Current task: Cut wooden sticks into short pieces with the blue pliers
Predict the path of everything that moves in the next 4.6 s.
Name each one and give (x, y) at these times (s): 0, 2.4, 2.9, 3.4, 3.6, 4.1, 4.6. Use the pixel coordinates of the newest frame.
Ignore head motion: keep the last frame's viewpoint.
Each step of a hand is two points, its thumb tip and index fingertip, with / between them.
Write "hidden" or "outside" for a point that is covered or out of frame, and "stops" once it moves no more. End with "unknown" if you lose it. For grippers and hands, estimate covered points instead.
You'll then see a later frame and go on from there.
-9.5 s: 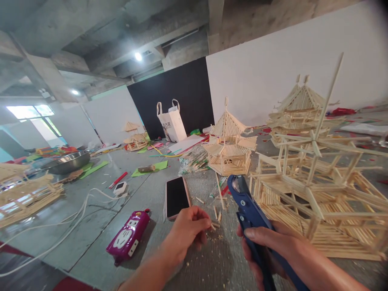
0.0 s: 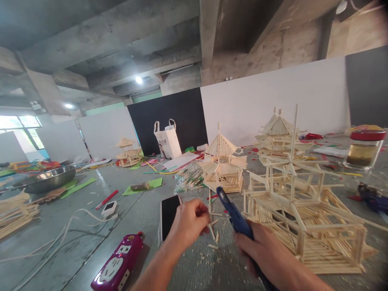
blue pliers: (238, 221) hidden hidden (242, 218) (249, 217) (262, 214) (256, 217)
short wooden stick: (213, 223) hidden (220, 199) (212, 202) (222, 214) (233, 220) (210, 198)
left hand: (209, 217)/(210, 217) (223, 202)/(221, 207) (224, 202)/(221, 204) (209, 201)/(207, 207) (218, 208)/(216, 213) (238, 221)/(234, 217) (213, 201)/(213, 209)

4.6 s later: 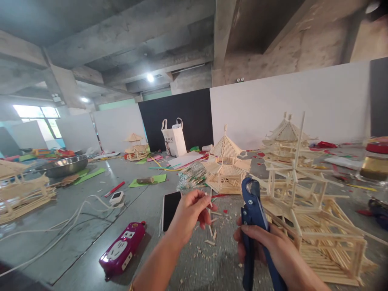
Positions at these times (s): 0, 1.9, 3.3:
blue pliers: (254, 218) (263, 228) (259, 228)
left hand: (214, 199)/(213, 206) (215, 244)/(213, 249) (210, 238)/(209, 247)
right hand: (241, 224)/(236, 225) (254, 239)/(246, 246) (254, 242)/(244, 245)

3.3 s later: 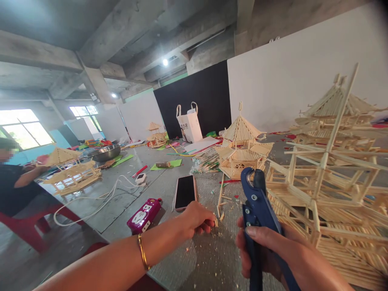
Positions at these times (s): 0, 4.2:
blue pliers: (258, 215) (242, 204)
short wooden stick: (216, 222) (215, 189)
left hand: (214, 217)/(213, 224) (211, 186)/(209, 196)
right hand: (248, 228)/(240, 228) (229, 210)/(227, 220)

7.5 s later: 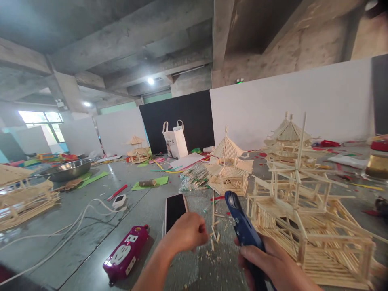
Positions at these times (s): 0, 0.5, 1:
left hand: (203, 235)/(202, 242) (206, 226)/(204, 230) (214, 230)/(213, 234)

